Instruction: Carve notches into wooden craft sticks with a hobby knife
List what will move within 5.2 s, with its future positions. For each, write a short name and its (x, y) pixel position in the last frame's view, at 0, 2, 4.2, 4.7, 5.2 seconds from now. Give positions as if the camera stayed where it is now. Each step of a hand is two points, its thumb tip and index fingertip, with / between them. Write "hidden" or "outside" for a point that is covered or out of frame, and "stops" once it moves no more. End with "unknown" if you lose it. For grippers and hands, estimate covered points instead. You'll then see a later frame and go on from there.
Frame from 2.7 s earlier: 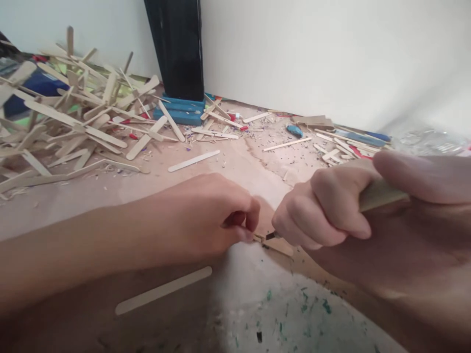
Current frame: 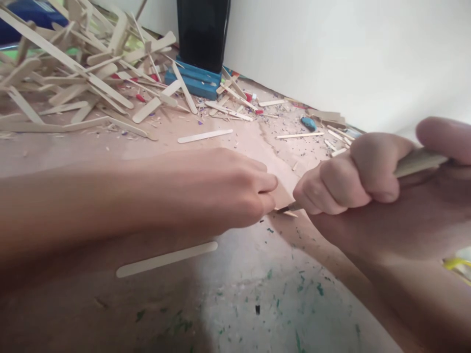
olive-handled hobby knife: (401, 168) (347, 181) hidden hidden (337, 154)
short notched wooden craft stick: (281, 211) (280, 207) hidden (279, 208) (276, 200)
left hand: (238, 200)/(241, 217) (246, 192)/(256, 205) unknown
right hand: (342, 79)/(400, 195) (346, 149)/(409, 171) unknown

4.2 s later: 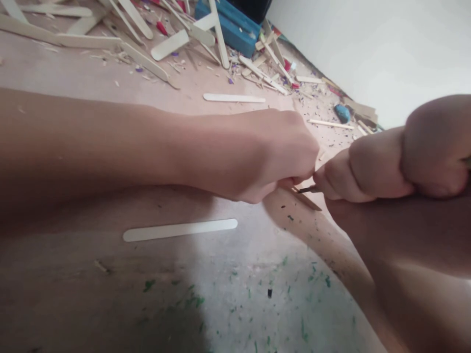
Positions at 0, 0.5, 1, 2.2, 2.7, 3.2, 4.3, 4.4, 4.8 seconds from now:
olive-handled hobby knife: hidden hidden (398, 147) hidden hidden hidden (370, 202) (371, 204) (364, 201)
short notched wooden craft stick: hidden (301, 197) (299, 189) (308, 191) (308, 191) (307, 189) stops

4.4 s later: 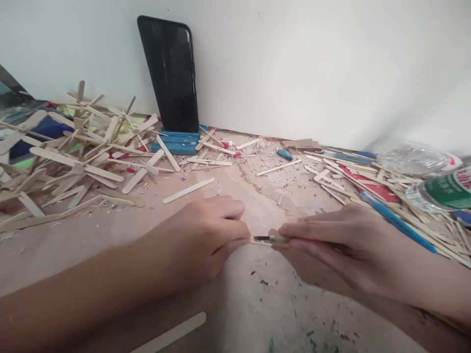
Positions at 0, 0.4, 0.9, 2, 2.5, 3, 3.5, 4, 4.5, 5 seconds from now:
right hand: (293, 243)/(271, 245) (283, 235)/(289, 259) (284, 240)/(280, 266) (286, 238)/(262, 251) (283, 240)/(271, 245) (286, 238)/(270, 245) (288, 245)/(265, 244) (293, 247)/(268, 243) (285, 242)/(268, 242) (295, 247)/(270, 243)

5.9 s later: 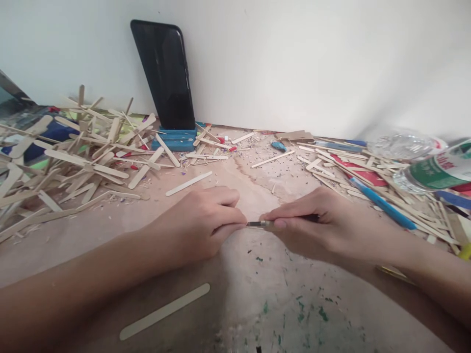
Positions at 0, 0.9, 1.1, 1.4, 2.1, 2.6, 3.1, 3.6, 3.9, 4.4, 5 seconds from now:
olive-handled hobby knife: (303, 222) (303, 223) (305, 216) (305, 216) (304, 215) (308, 207) (305, 209) (312, 207) (301, 193) (306, 184) (279, 188)
left hand: (240, 215)/(240, 232) (240, 214)/(239, 231) (240, 214)/(241, 231) (239, 214)/(242, 231) (240, 215)/(243, 229) (240, 215)/(242, 230) (238, 217)/(244, 230) (240, 217)/(244, 230) (243, 213)/(249, 222) (240, 211)/(245, 220) (234, 209)/(245, 221)
right hand: (272, 223)/(264, 235) (273, 225)/(259, 227) (275, 223)/(263, 224) (274, 222)/(264, 227) (275, 219)/(265, 224) (276, 212)/(267, 222) (275, 210)/(268, 220) (280, 209)/(274, 205) (284, 195)/(287, 190) (276, 189)/(283, 197) (249, 192)/(262, 213)

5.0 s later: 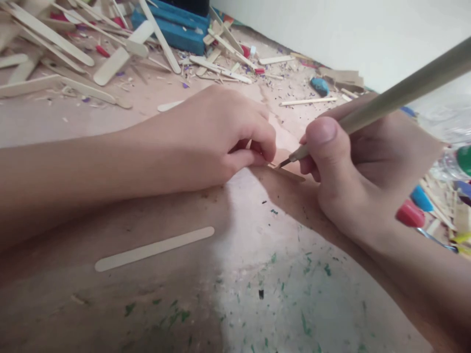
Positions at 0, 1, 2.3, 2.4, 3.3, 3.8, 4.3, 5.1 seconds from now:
olive-handled hobby knife: (368, 113) (357, 122) (370, 113) (381, 109) (403, 119) hidden (470, 110) (445, 123)
short notched wooden craft stick: (283, 172) (283, 172) (285, 171) (285, 171) (283, 171) (292, 182) stops
left hand: (256, 151)/(265, 170) (254, 151)/(261, 171) (257, 151)/(262, 170) (259, 146)/(262, 166) (268, 145)/(262, 164) (266, 163)/(260, 183) (268, 166)/(257, 190) (266, 166)/(257, 191)
right hand: (304, 118)/(304, 158) (308, 118)/(306, 159) (310, 118)/(307, 158) (310, 117)/(313, 155) (353, 95)/(340, 91) unknown

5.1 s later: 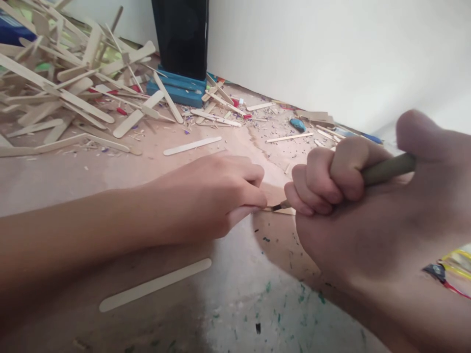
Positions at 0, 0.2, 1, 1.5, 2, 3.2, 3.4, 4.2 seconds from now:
olive-handled hobby knife: (366, 176) (362, 180) (372, 216) (373, 207) (393, 194) (380, 165) (368, 172) (365, 174)
left hand: (254, 198)/(248, 218) (253, 197)/(252, 217) (252, 200)/(256, 215) (255, 202)/(256, 212) (255, 202)/(252, 214) (265, 203)/(256, 214) (261, 202)/(252, 215) (259, 203)/(252, 215)
right hand: (387, 113)/(394, 198) (377, 119)/(391, 204) (405, 143)/(372, 234) (423, 133)/(368, 221) unknown

